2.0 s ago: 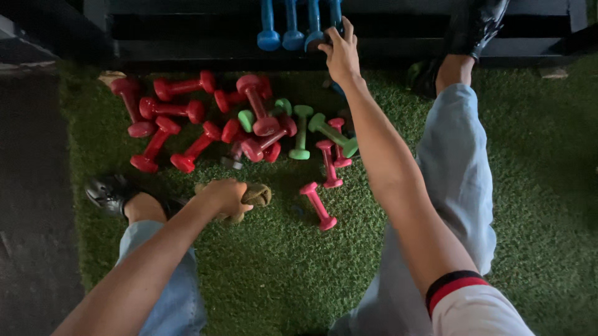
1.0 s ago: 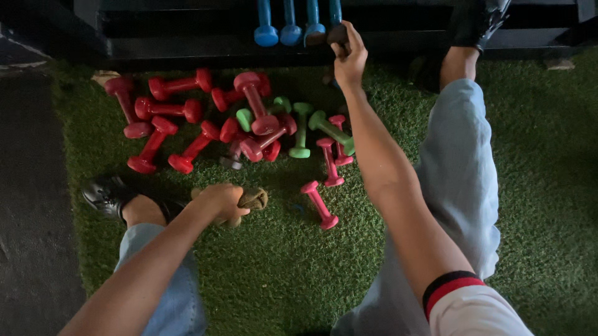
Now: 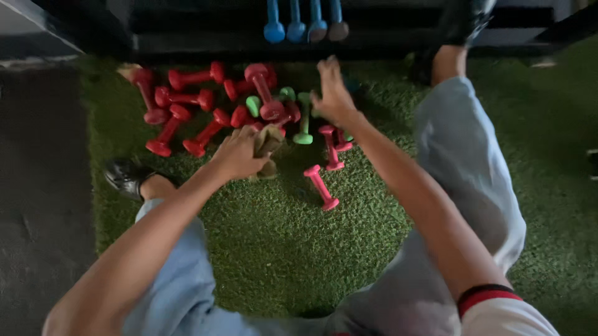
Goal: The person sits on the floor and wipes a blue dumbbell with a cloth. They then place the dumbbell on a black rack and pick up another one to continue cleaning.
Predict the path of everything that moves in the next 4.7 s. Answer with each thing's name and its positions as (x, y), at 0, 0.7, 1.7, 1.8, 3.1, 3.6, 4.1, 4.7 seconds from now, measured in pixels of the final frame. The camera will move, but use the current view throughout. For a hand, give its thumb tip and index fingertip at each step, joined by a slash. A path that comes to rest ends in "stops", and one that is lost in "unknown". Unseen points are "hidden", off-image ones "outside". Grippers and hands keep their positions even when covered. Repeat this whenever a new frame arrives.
olive green cloth: (267, 147) (291, 133) (253, 162) (244, 161) (196, 171) (446, 281) (318, 202) (248, 223)
blue dumbbell with worn ends: (350, 85) (350, 85) (350, 85) (350, 85) (369, 125) (419, 205) (354, 200) (315, 224)
left hand: (273, 159)/(264, 139) (274, 145)/(279, 128) (256, 155)/(259, 146) (269, 172)/(262, 141) (95, 201)/(135, 133) outside/(486, 168) (363, 214)/(338, 194) (290, 234)/(255, 232)
right hand: (306, 94)/(318, 56) (288, 146)/(282, 127) (297, 141)/(287, 118) (319, 113)/(319, 93) (377, 140)/(376, 149) (454, 277)/(450, 271) (395, 228)/(377, 207) (331, 256)/(331, 252)

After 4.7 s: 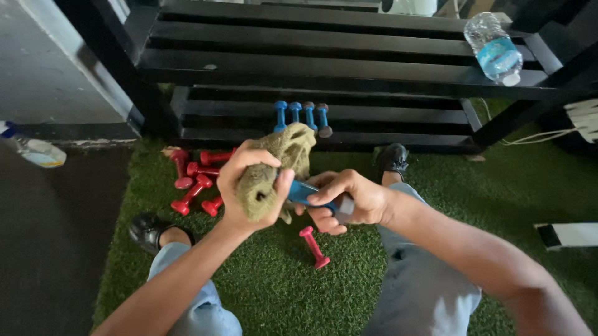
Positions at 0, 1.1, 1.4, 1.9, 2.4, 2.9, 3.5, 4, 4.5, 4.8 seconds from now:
olive green cloth: (273, 166) (299, 170) (305, 164) (301, 162) (299, 164) (283, 144) (300, 164) (310, 164) (304, 173) (297, 166)
blue dumbbell with worn ends: (303, 193) (313, 197) (320, 191) (310, 187) (312, 187) (295, 177) (317, 178) (300, 166) (324, 151) (332, 170)
left hand: (291, 174)/(275, 171) (307, 173)/(307, 173) (315, 160)/(314, 157) (304, 153)/(306, 152) (310, 155)/(309, 153) (282, 141)/(279, 138) (282, 139)/(293, 135) (305, 154)/(304, 155) (280, 138)/(315, 135) (256, 129)/(305, 124)
right hand: (311, 206)/(311, 211) (313, 218)/(323, 225) (318, 216)/(334, 221) (324, 209)/(325, 211) (316, 213)/(320, 218) (388, 155)/(291, 193) (326, 197)/(335, 208) (303, 186)/(306, 186) (329, 178)/(332, 180) (343, 194)/(343, 184)

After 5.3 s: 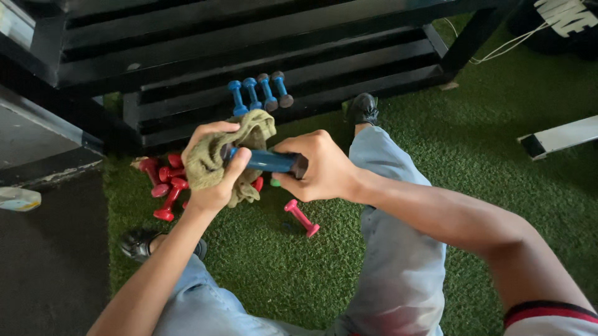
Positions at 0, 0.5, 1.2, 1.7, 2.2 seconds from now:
blue dumbbell with worn ends: (264, 161) (256, 165) (259, 168) (255, 169) (251, 164)
left hand: (252, 157)/(236, 135) (242, 157)/(228, 144) (240, 153)/(231, 142) (233, 149)/(229, 147) (231, 139)/(223, 134)
right hand: (281, 180)/(276, 168) (271, 174)/(282, 177) (270, 188)/(270, 177) (265, 190)/(266, 181) (273, 180)/(263, 162)

